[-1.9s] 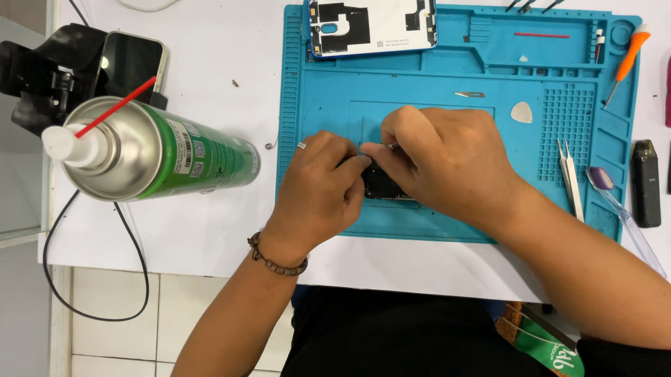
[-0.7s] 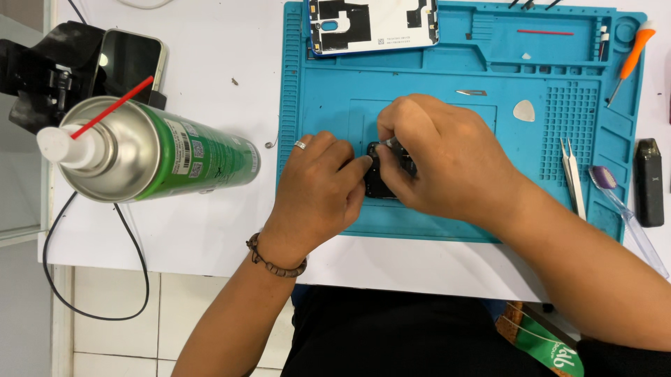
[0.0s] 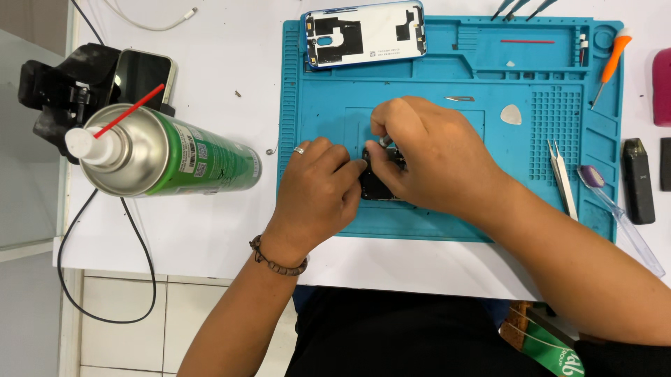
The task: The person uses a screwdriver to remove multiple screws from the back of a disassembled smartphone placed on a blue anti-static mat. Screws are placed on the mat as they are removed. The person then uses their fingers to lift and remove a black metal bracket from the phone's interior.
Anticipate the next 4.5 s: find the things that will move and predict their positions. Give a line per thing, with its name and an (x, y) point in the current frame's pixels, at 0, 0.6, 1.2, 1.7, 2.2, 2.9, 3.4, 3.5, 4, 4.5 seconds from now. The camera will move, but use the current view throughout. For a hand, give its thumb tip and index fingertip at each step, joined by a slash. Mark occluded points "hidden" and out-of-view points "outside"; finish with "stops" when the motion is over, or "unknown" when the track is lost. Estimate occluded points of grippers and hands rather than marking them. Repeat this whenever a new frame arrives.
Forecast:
silver precision screwdriver: (386, 140) (384, 142) (403, 140) (498, 114) (492, 121) (499, 118) (462, 137) (459, 136) (442, 155) (400, 169)
left hand: (348, 169)/(362, 164) (349, 170)/(361, 167) (352, 155)/(365, 152) (383, 87)/(383, 92) (388, 91)/(382, 94) (373, 97)/(373, 108) (371, 159)/(361, 141) (370, 160)/(360, 142) (379, 169)/(368, 151) (372, 195)/(375, 170)
right hand: (377, 143)/(384, 131) (374, 142)/(382, 128) (389, 140)/(398, 127) (491, 105)/(528, 90) (481, 114)/(515, 98) (489, 111)/(523, 95) (458, 141)/(494, 125) (456, 142)/(491, 126) (443, 166)/(471, 151) (392, 176)/(397, 163)

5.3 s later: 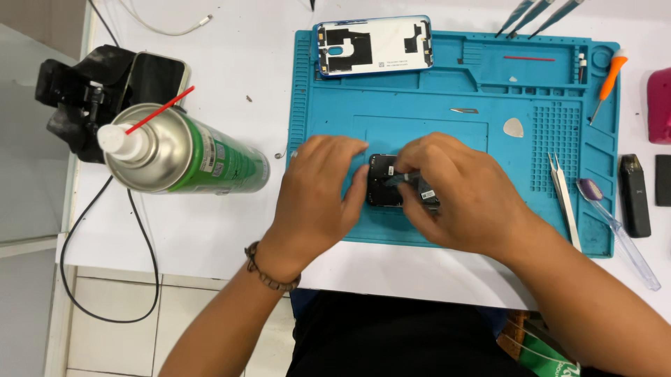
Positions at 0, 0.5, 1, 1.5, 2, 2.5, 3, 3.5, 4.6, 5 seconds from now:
silver precision screwdriver: (405, 179) (410, 182) (406, 179) (406, 175) (457, 151) (444, 158) (420, 168) (406, 171) (394, 174) (394, 174)
left hand: (365, 167)/(366, 150) (390, 92)/(380, 112) (394, 99)/(394, 99) (352, 147)/(356, 139) (357, 172)/(347, 152) (359, 178)/(353, 156) (378, 192)/(385, 166) (364, 192)/(380, 163) (349, 192)/(369, 188) (345, 191)/(369, 188)
right hand: (406, 185)/(407, 169) (384, 181)/(414, 177) (397, 181)/(402, 166) (391, 171)/(407, 164) (432, 160)/(481, 131) (425, 169)/(468, 146) (399, 180)/(412, 157) (387, 182)/(398, 158) (384, 174)/(390, 168) (374, 168)/(398, 167)

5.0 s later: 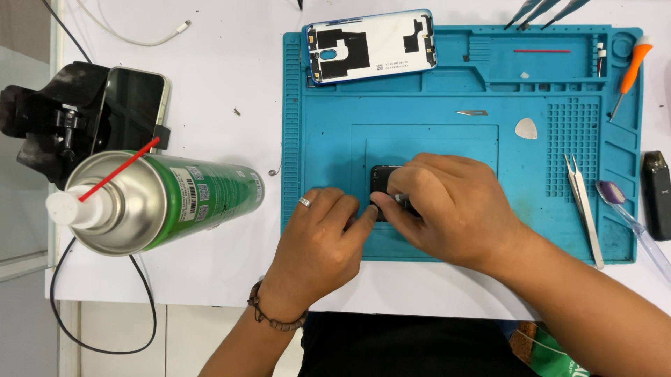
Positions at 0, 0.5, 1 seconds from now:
right hand: (377, 191)/(404, 191) (378, 207)/(385, 185) (390, 200)/(394, 200)

